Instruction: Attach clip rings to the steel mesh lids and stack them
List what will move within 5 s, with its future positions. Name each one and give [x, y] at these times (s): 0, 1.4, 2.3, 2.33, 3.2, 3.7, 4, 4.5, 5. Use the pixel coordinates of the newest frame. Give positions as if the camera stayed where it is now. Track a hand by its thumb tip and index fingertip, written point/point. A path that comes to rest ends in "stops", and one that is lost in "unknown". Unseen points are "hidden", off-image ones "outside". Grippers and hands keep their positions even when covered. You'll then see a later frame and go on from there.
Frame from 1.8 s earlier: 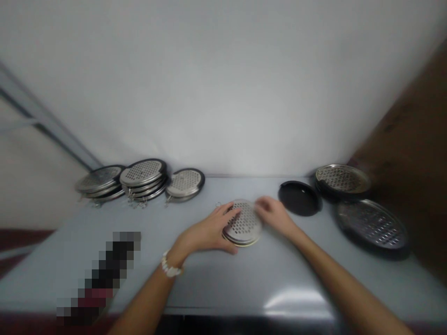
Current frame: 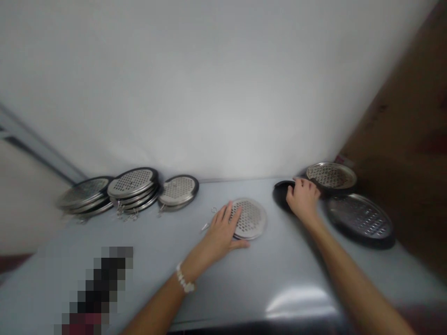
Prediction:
black round tray cover: [288, 195] [266, 211] [264, 215] [263, 215] [254, 204] [254, 212] [248, 210] [241, 208] [242, 205]
small metal clip: [205, 227] [205, 227] [205, 227] [205, 227] hidden hidden hidden [218, 214] [241, 221]
left hand: [249, 247]/[241, 209] [253, 247]/[247, 207] [248, 236]/[244, 205] [247, 236]/[244, 205] [230, 211]/[230, 208] [206, 226]/[208, 221] [202, 225]/[207, 223] [221, 219]/[226, 216] [244, 222]/[240, 222]
right hand: [291, 187]/[294, 180] [270, 196]/[270, 202] [268, 199]/[265, 204] [268, 198]/[265, 203] [267, 195]/[264, 190] [265, 198]/[268, 193] [265, 198]/[267, 195] [259, 202]/[258, 198] [242, 227]/[240, 224]

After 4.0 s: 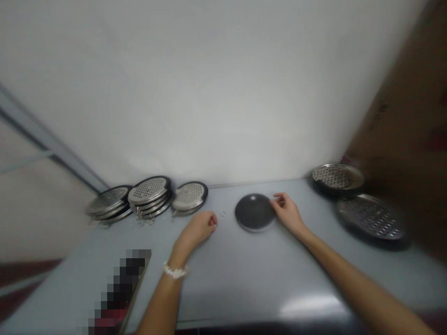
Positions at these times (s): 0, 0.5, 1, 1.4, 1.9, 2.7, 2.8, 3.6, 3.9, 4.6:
small metal clip: hidden [227, 217] [249, 223] [250, 221] [250, 221] [253, 215] [254, 215] [250, 219] [251, 222] [254, 220]
small metal ring: [223, 214] hidden hidden hidden hidden [220, 214] [220, 214] [247, 219] [249, 222] [253, 224]
left hand: [212, 228]/[217, 226] [230, 221]/[234, 219] [252, 223]/[248, 224] [251, 222]/[249, 221] [251, 224]/[252, 224] [223, 215]/[223, 214] [223, 216]/[222, 215] [248, 220]/[248, 220] [249, 222]/[249, 223] [254, 228]/[254, 229]
right hand: [272, 200]/[273, 197] [266, 204]/[265, 201] [250, 229]/[249, 226] [252, 225]/[248, 222] [252, 225]/[248, 223] [255, 218]/[253, 219] [255, 218]/[253, 218] [252, 223]/[250, 224] [252, 226]/[248, 227] [255, 220]/[253, 224]

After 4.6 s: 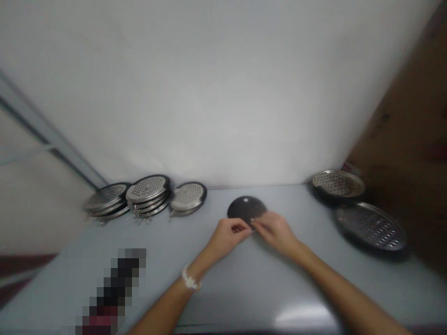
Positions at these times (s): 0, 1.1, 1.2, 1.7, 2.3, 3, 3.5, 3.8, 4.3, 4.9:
small metal ring: [251, 228] [250, 222] stops
left hand: [252, 232]/[251, 233] [250, 226]/[254, 229] [250, 226]/[253, 229] [250, 229]/[254, 232] [246, 230]/[252, 229] [247, 230]/[253, 223] [248, 226]/[251, 221] [249, 226]/[253, 224] [248, 228]/[252, 220] [246, 231]/[252, 225]

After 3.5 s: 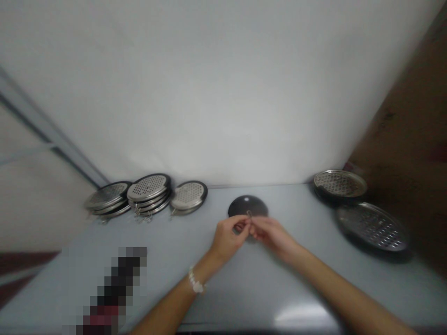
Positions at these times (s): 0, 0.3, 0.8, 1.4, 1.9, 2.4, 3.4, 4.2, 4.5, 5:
small metal clip: [250, 219] [249, 218] [250, 218] [251, 221] [250, 222] [248, 226] stops
right hand: [251, 219]/[248, 227] [250, 220]/[247, 228] [252, 219]/[246, 225] [250, 223]/[247, 227] [249, 220]/[249, 232] [251, 231]/[251, 238] [252, 230]/[247, 232] [252, 235]/[245, 233] [253, 231]/[245, 228] [253, 226]/[247, 229]

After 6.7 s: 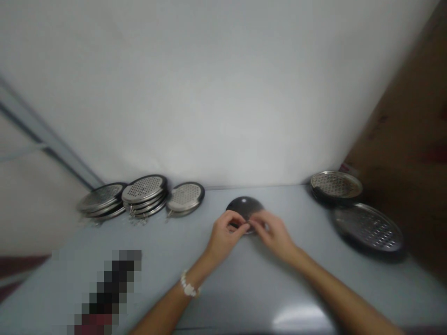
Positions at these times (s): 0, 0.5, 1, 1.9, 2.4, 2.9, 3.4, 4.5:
left hand: [249, 225]/[246, 224] [248, 228]/[251, 230] [250, 227]/[253, 230] [242, 233]/[248, 231] [242, 232]/[246, 230] [243, 231]/[245, 231] [250, 226]/[248, 229] [247, 229]/[247, 232]

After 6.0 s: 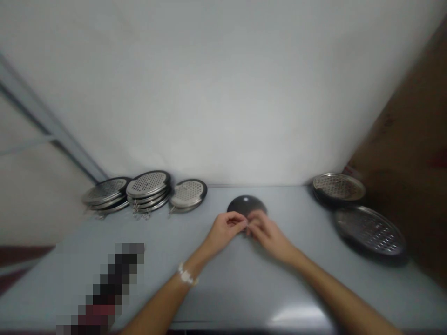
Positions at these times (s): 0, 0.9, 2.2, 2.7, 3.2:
left hand: [248, 225]/[248, 224] [244, 226]/[248, 229] [246, 226]/[252, 228] [252, 222]/[255, 226] [257, 231]/[256, 220]
right hand: [249, 225]/[247, 221] [254, 225]/[251, 230] [259, 226]/[255, 232] [261, 222]/[259, 227] [264, 219]/[260, 221]

